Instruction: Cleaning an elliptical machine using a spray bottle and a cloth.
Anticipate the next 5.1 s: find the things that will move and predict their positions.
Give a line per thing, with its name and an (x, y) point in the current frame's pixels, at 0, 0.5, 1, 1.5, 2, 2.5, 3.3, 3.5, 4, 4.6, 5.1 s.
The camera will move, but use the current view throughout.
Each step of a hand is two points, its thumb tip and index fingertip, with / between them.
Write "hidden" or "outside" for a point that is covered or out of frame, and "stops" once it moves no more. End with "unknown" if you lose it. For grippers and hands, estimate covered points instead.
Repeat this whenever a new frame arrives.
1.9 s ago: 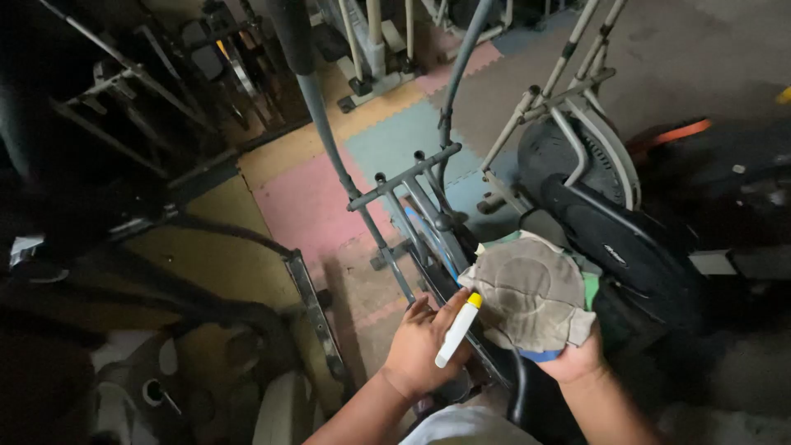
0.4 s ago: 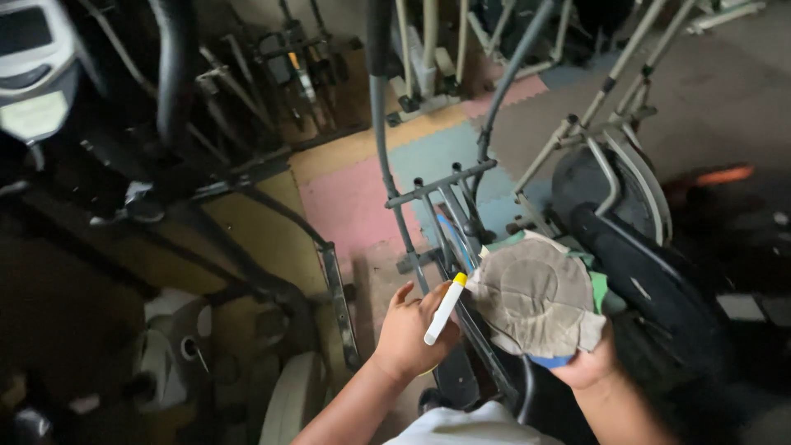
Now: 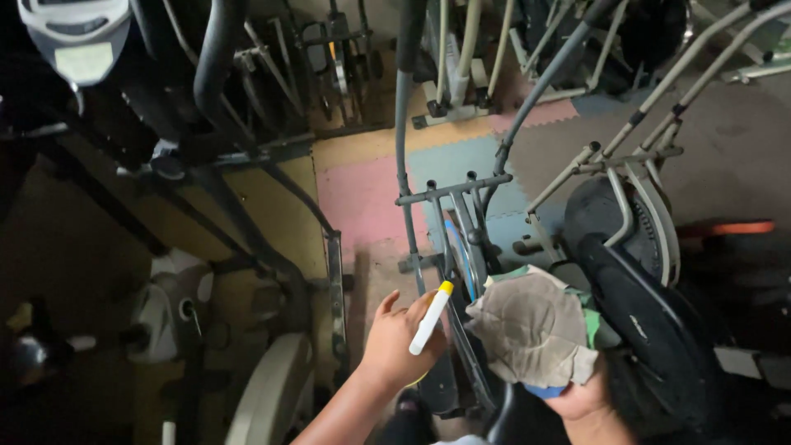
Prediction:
yellow spray bottle with white trigger head: (429, 326) (426, 292) (423, 253) (425, 250) (403, 251) (402, 248) (387, 246) (383, 251) (389, 275) (387, 229) (379, 192)
gray, green and blue patchwork cloth: (534, 330) (535, 310) (512, 281) (502, 276) (482, 255) (472, 247) (467, 240) (476, 247) (492, 265) (497, 232) (480, 217)
left hand: (437, 337)/(440, 295) (432, 304)/(440, 259) (428, 266)/(440, 224) (431, 261)/(447, 221) (410, 259)/(421, 225) (412, 256)/(418, 215) (400, 247)/(404, 210) (397, 256)/(403, 215) (409, 299)/(407, 224) (394, 247)/(399, 179) (384, 207)/(399, 148)
right hand: (580, 324)/(530, 281) (588, 298)/(540, 265) (561, 273)/(520, 244) (551, 268)/(515, 237) (533, 239)/(488, 212) (520, 230)/(478, 202) (521, 222)/(476, 190) (526, 230)/(485, 203) (543, 254)/(501, 217) (544, 227)/(519, 187) (526, 212)/(506, 170)

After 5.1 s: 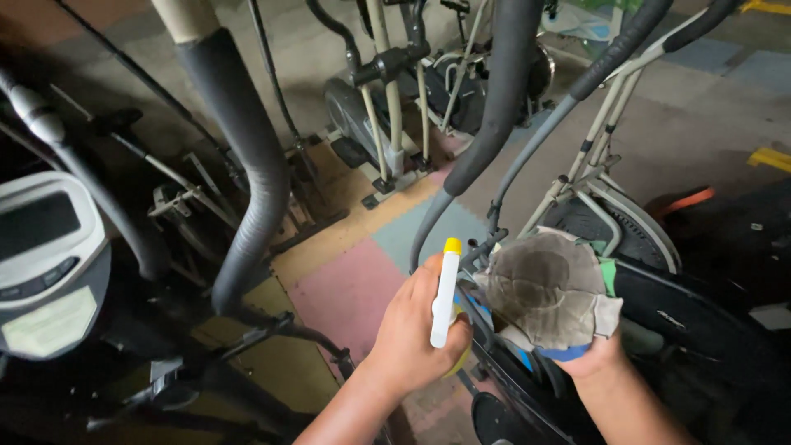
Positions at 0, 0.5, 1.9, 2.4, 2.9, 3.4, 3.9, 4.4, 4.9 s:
yellow spray bottle with white trigger head: (446, 309) (474, 302) (466, 263) (458, 277) (440, 292) (444, 291) (450, 299) (446, 291) (442, 281)
gray, green and blue patchwork cloth: (550, 292) (561, 264) (541, 254) (457, 74) (469, 137) (443, 164) (455, 45) (493, 50) (487, 133)
left hand: (459, 323)/(448, 256) (489, 309)/(480, 252) (484, 251)/(451, 212) (474, 266)/(441, 226) (456, 283)/(426, 243) (460, 282)/(434, 241) (467, 289)/(441, 247) (460, 281)/(436, 245) (457, 269)/(432, 236)
right hand: (604, 274)/(547, 235) (596, 234)/(552, 219) (562, 217)/(520, 206) (477, 48)/outside (446, 142)/(497, 110) (427, 166)/(446, 139) outside (460, 63)/(527, 12) (457, 140)/(499, 110)

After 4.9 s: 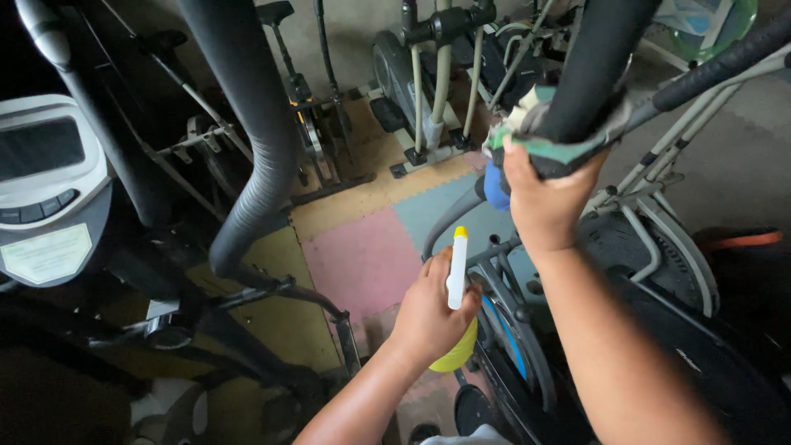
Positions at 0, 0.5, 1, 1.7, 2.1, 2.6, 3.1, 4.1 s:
yellow spray bottle with white trigger head: (456, 299) (450, 291) (442, 290) (425, 304) (427, 301) (446, 306) (484, 315) (473, 330)
gray, green and blue patchwork cloth: (550, 142) (513, 175) (499, 196) (465, 228) (469, 223) (499, 214) (707, 30) (492, 187)
left hand: (476, 290)/(457, 246) (470, 281)/(448, 239) (460, 283)/(444, 242) (440, 299)/(431, 262) (444, 295)/(437, 258) (465, 300)/(454, 255) (506, 306)/(487, 255) (497, 320)/(475, 273)
right hand: (512, 143)/(573, 117) (487, 178)/(517, 160) (474, 196)/(486, 186) (449, 225)/(459, 220) (453, 222)/(458, 214) (486, 215)/(499, 194) (610, 58)/(629, 36) (471, 194)/(507, 161)

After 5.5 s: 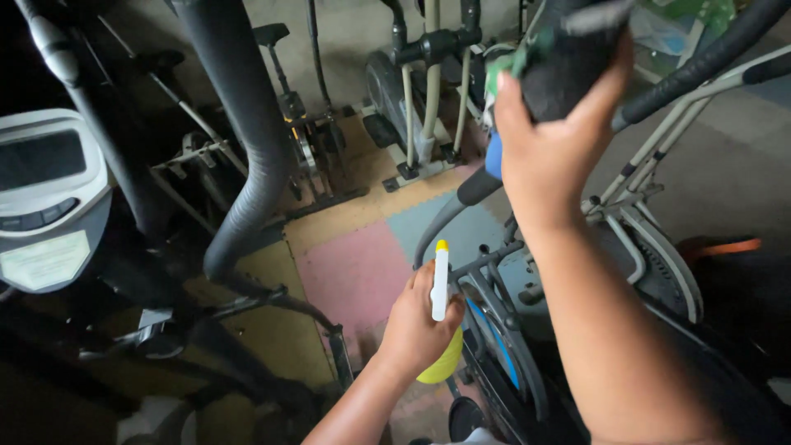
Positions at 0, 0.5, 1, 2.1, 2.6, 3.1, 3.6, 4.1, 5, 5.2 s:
yellow spray bottle with white trigger head: (440, 311) (436, 309) (424, 315) (431, 319) (496, 320) (551, 328) (558, 331) (559, 290) (562, 252) (555, 253)
gray, green and blue patchwork cloth: (556, 72) (534, 162) (515, 194) (464, 242) (553, 230) (623, 245) (640, 241) (649, 234) (710, 66) (724, 29)
left hand: (457, 302)/(440, 261) (453, 299)/(437, 263) (438, 309)/(423, 271) (446, 314)/(437, 275) (515, 316)/(509, 272) (573, 327)/(564, 276) (578, 324)/(564, 276) (578, 290)/(567, 242) (580, 250)/(576, 204) (574, 250)/(568, 206)
right hand: (511, 86)/(615, 38) (505, 162)/(572, 133) (489, 195)/(507, 181) (448, 245)/(456, 231) (542, 237)/(560, 215) (639, 221)/(626, 217) (661, 234)/(661, 223) (670, 223)/(666, 219) unknown

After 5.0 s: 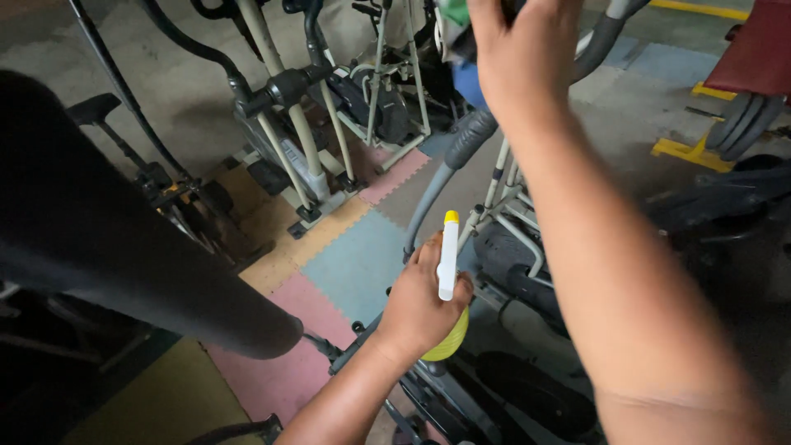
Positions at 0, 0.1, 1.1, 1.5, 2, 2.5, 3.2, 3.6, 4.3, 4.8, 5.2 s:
yellow spray bottle with white trigger head: (446, 287) (441, 290) (412, 321) (406, 317) (412, 311) (441, 304) (431, 310) (413, 309) (406, 314) (408, 318) (418, 316)
gray, green and blue patchwork cloth: (524, 65) (523, 27) (482, 140) (438, 192) (431, 215) (513, 215) (494, 212) (457, 170) (433, 214) (423, 226) (438, 181)
left hand: (463, 281)/(447, 231) (457, 281)/(440, 234) (428, 311)/(411, 270) (421, 309)/(403, 268) (427, 301)/(409, 261) (455, 292)/(441, 260) (446, 294)/(428, 270) (426, 296)/(409, 263) (420, 304)/(402, 274) (422, 305)/(410, 276) (432, 305)/(418, 270)

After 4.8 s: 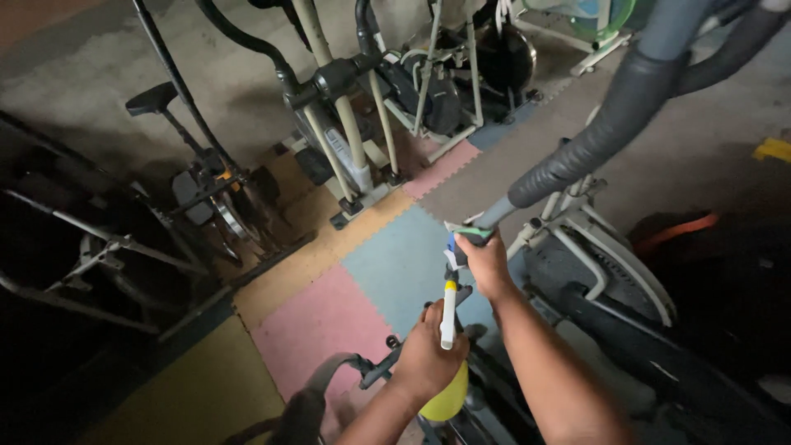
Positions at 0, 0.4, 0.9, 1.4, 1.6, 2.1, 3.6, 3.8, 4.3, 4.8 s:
yellow spray bottle with white trigger head: (446, 349) (457, 352) (457, 348) (458, 347) (468, 351) (488, 360) (482, 360) (471, 361) (469, 359) (483, 368)
gray, green and blue patchwork cloth: (468, 235) (489, 193) (485, 200) (471, 236) (490, 256) (645, 158) (642, 7) (627, 32) (545, 133) (534, 232)
left hand: (463, 336)/(451, 299) (475, 341)/(460, 296) (475, 336)/(456, 293) (475, 337)/(457, 291) (487, 339)/(472, 296) (510, 348)/(489, 296) (504, 345)/(479, 295) (491, 348)/(469, 299) (490, 348)/(466, 295) (505, 356)/(478, 305)
right hand: (458, 235)/(471, 219) (474, 192)/(501, 169) (467, 197)/(487, 182) (462, 238)/(477, 220) (482, 272)/(494, 250) (616, 179)/(636, 139) (589, 49)/outside (576, 57)/outside (514, 136)/(597, 99) (531, 240)/(534, 210)

